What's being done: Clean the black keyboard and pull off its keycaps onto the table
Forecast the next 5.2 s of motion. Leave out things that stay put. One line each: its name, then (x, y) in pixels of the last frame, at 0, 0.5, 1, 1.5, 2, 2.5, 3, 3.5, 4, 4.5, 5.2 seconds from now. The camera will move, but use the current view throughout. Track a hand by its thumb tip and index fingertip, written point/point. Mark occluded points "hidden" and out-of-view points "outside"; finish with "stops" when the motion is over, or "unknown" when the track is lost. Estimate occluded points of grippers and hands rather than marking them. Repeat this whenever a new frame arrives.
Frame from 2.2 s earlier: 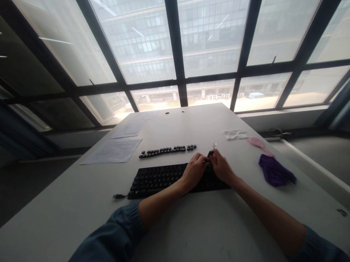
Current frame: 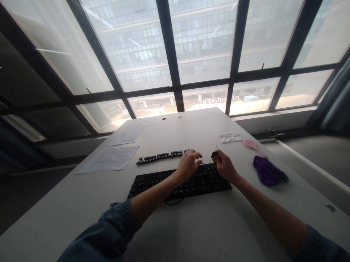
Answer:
black binder clip with wire handles: (215, 153) (209, 162) (214, 158) (210, 159) (214, 155) stops
black keycap: hidden hidden hidden hidden hidden (211, 162) (209, 163) (198, 152) (196, 150) stops
left hand: (201, 161)/(202, 158) (210, 171)/(208, 170) (211, 171)/(212, 169) (211, 167)/(210, 167) (210, 169)/(214, 164) (209, 168)/(213, 166) (207, 165)/(209, 162) (198, 152)/(197, 149) (197, 150)/(196, 149) (197, 153)/(197, 151) (196, 153)/(197, 146)
right hand: (214, 156)/(213, 158) (211, 164)/(211, 168) (214, 162)/(213, 164) (212, 162)/(212, 165) (214, 159)/(214, 161) (214, 159)/(214, 161) (215, 157)/(215, 159) stops

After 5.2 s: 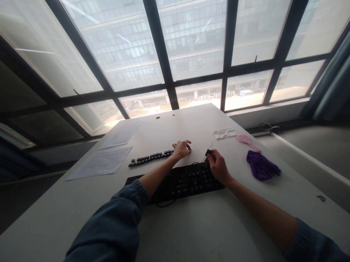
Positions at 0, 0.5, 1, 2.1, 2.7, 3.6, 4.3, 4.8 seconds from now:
black binder clip with wire handles: (209, 151) (209, 152) (211, 151) (204, 163) (211, 157) (211, 155) (212, 153) (210, 156)
black keycap: hidden hidden hidden hidden hidden (205, 163) (193, 149) (193, 149)
left hand: (190, 152)/(191, 144) (190, 152)/(190, 145) (192, 149)/(192, 144) (202, 168)/(204, 167) (207, 169)/(208, 167) (204, 164)/(205, 160) (194, 151)/(193, 147) (204, 162)/(204, 159)
right hand: (208, 154)/(208, 158) (208, 155)/(208, 158) (209, 154)/(209, 156) (207, 165)/(206, 169) (209, 162)/(209, 163) (211, 157)/(211, 159) (212, 156)/(211, 158) (211, 158)/(211, 161)

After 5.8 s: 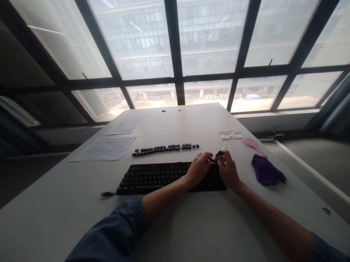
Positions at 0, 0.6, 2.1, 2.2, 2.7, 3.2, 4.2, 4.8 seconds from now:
black keycap: (214, 159) (210, 154) (201, 144) stops
left hand: (214, 164)/(215, 159) (210, 154)/(211, 152) (201, 146)/(199, 143) (202, 146)/(200, 144) (199, 147)/(197, 144) (196, 148)/(194, 145) (197, 149)/(196, 145) (202, 148)/(201, 143)

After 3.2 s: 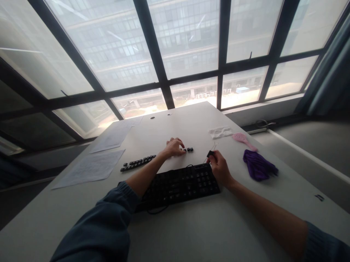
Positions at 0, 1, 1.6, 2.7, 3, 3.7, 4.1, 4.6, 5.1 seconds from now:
black keycap: hidden hidden hidden hidden hidden hidden (209, 161) (203, 160) (195, 147)
left hand: (186, 153)/(184, 150) (188, 154)/(187, 150) (192, 152)/(191, 147) (211, 171)/(208, 168) (211, 171)/(211, 167) (209, 166)/(208, 163) (210, 168)/(210, 161) (205, 160)/(205, 157) (196, 148)/(197, 147)
right hand: (210, 156)/(210, 159) (209, 156)/(209, 160) (209, 156)/(209, 160) (211, 163)/(209, 166) (211, 162)/(211, 164) (209, 161)/(209, 162) (212, 157)/(212, 160) (215, 155)/(215, 158) (214, 155)/(214, 158)

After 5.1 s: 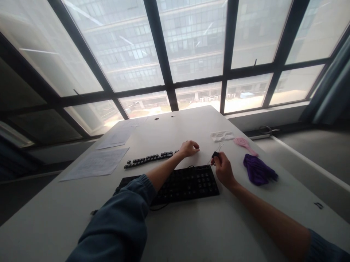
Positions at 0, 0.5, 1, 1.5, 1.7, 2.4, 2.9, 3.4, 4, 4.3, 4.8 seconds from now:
black binder clip with wire handles: (216, 154) (217, 154) (205, 166) (133, 176) (128, 180) (132, 177) (132, 177) (132, 177) (123, 186) (114, 196) (119, 191)
black keycap: hidden hidden hidden hidden hidden (117, 198) (122, 173) (124, 174) (118, 176) stops
left hand: (198, 150)/(199, 148) (192, 145)/(191, 142) (115, 182)/(117, 183) (114, 209)/(120, 201) (118, 210)/(121, 204) (115, 200)/(119, 198) (124, 173)/(122, 173) (124, 174)/(122, 174) (115, 196)/(118, 199) (119, 204)/(121, 204) (124, 202)/(125, 200)
right hand: (215, 156)/(215, 160) (215, 156)/(215, 159) (201, 171)/(203, 174) (133, 180)/(137, 183) (127, 183)/(130, 187) (131, 181)/(132, 185) (131, 181)/(132, 185) (130, 181)/(132, 185) (124, 190)/(125, 194) (118, 199)/(118, 204) (120, 194)/(119, 199)

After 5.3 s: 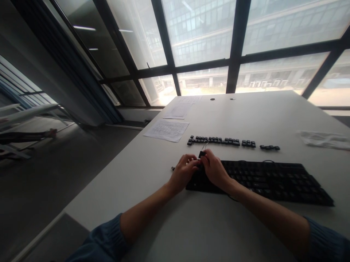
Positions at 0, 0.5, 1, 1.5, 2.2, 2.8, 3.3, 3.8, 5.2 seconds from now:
black binder clip with wire handles: (202, 153) (206, 151) (207, 150) (200, 156) (199, 162) (205, 159) (206, 153) (210, 151) (211, 154)
black keycap: (199, 162) (194, 144) stops
black keycap: hidden hidden hidden hidden hidden hidden (203, 164) (198, 143) (198, 145)
left hand: (198, 167)/(201, 165) (194, 144)/(195, 142) (194, 145)/(195, 141) (194, 154)/(196, 153) (202, 174)/(202, 171) (204, 169)/(205, 168) (204, 170)/(204, 165) (197, 145)/(198, 143) (201, 158)/(203, 157)
right hand: (203, 158)/(202, 159) (206, 154)/(205, 157) (206, 154)/(206, 157) (203, 160)/(204, 164) (203, 166)/(202, 169) (207, 162)/(205, 165) (207, 159)/(207, 161) (209, 155)/(209, 157) (213, 158)/(213, 161)

